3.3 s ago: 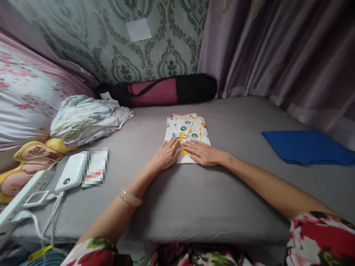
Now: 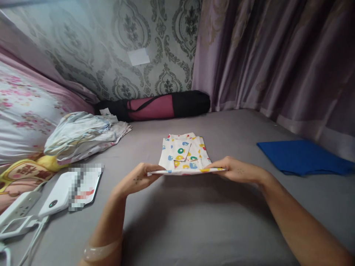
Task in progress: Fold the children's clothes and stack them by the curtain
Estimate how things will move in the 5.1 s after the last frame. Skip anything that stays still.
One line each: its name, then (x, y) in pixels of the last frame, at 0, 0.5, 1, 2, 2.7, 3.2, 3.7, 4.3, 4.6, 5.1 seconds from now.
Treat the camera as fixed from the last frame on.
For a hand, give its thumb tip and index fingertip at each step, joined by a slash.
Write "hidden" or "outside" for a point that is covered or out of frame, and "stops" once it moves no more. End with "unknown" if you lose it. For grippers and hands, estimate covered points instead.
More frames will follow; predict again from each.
white children's garment with colorful letters: (185, 156) (186, 179) (186, 167) stops
left hand: (162, 175)/(169, 173) (156, 193)/(157, 198) (167, 156)/(166, 156) (163, 157)/(163, 157) (186, 169)/(184, 157) (187, 172)/(183, 159) (182, 162)/(180, 153) (182, 162)/(181, 152) (183, 165)/(181, 156) (182, 162)/(176, 153)
right hand: (213, 174)/(202, 173) (224, 194)/(219, 200) (205, 152)/(203, 156) (205, 153)/(207, 156) (188, 166)/(186, 153) (189, 169)/(185, 156) (185, 165)/(183, 153) (187, 163)/(184, 150) unknown

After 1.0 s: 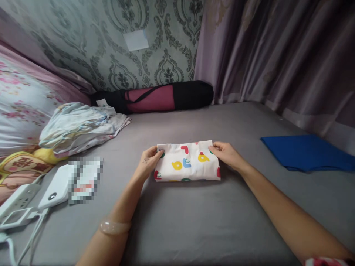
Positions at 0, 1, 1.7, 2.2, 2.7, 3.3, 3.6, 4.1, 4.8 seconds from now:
left hand: (167, 150)/(166, 150) (163, 151)/(163, 151) (187, 163)/(185, 151) (188, 166)/(184, 153) (183, 156)/(181, 147) (183, 157)/(181, 147) (184, 160)/(181, 151) (182, 156)/(176, 147) (178, 155)/(170, 147)
right hand: (207, 147)/(205, 150) (206, 147)/(208, 150) (189, 160)/(187, 147) (189, 163)/(186, 150) (186, 159)/(183, 147) (188, 157)/(185, 144) unknown

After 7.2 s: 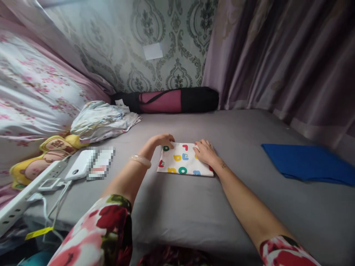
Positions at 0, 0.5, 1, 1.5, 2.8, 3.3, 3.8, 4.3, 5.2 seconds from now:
white children's garment with colorful letters: (185, 159) (185, 155) (187, 129) (183, 147) stops
left hand: (173, 148)/(175, 144) (176, 138)/(178, 137) (171, 126)/(173, 123) (172, 158)/(173, 159) (180, 141)/(180, 134) (180, 143)/(178, 138) (173, 142)/(169, 138) (171, 140)/(170, 137) (156, 138)/(159, 133)
right hand: (195, 147)/(195, 145) (202, 148)/(199, 144) (207, 136)/(201, 133) (202, 160)/(199, 161) (186, 141)/(188, 132) (188, 143)/(191, 136) (193, 142)/(198, 136) (190, 141)/(194, 135) (167, 142)/(170, 135)

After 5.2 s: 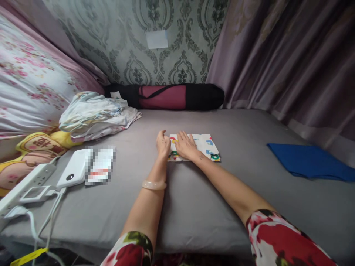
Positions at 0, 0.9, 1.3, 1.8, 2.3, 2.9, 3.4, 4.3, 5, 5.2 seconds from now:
white children's garment with colorful letters: (193, 148) (193, 148) (193, 148) (192, 148) (192, 148) (192, 147) (205, 142) (314, 153) (309, 159) (316, 159)
left hand: (164, 137)/(165, 131) (187, 140)/(184, 134) (186, 143)/(185, 140) (173, 142)/(168, 145) (176, 144)/(171, 150) (177, 141)/(172, 144) (190, 136)/(186, 135) (293, 145)/(282, 137) (291, 154)/(282, 145) (293, 155)/(289, 153)
right hand: (176, 141)/(178, 134) (197, 141)/(198, 134) (199, 142)/(199, 136) (212, 140)/(211, 142) (212, 145)/(211, 143) (210, 138)/(213, 144) (221, 143)/(221, 140) (348, 154)/(335, 141) (340, 163)/(328, 155) unknown

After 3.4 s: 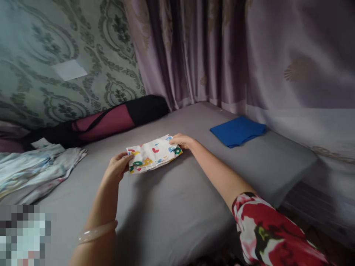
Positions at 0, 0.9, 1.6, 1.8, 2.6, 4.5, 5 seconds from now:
white children's garment with colorful letters: (154, 154) (235, 125) (237, 129) stops
left hand: (137, 155)/(134, 155) (220, 125)/(214, 121) (224, 131)/(218, 127) (226, 132)/(224, 131) (226, 137)/(222, 135) (106, 183)/(109, 181) (103, 179)/(106, 176)
right hand: (170, 147)/(169, 145) (253, 117)/(244, 110) (255, 123)/(248, 121) unknown

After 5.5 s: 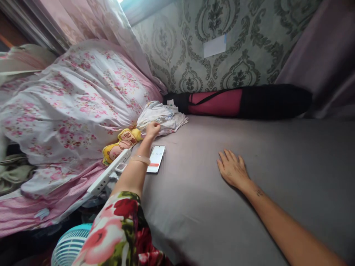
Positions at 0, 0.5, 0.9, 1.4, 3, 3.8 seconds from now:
white baby top with pale blue trim: (159, 117) (158, 119) (160, 117) (179, 121) (270, 173) (259, 172)
left hand: (160, 127)/(162, 127) (141, 127)/(140, 123) (146, 116)/(146, 115) (180, 106)/(182, 107) (271, 155)/(270, 156) (258, 148)/(252, 151)

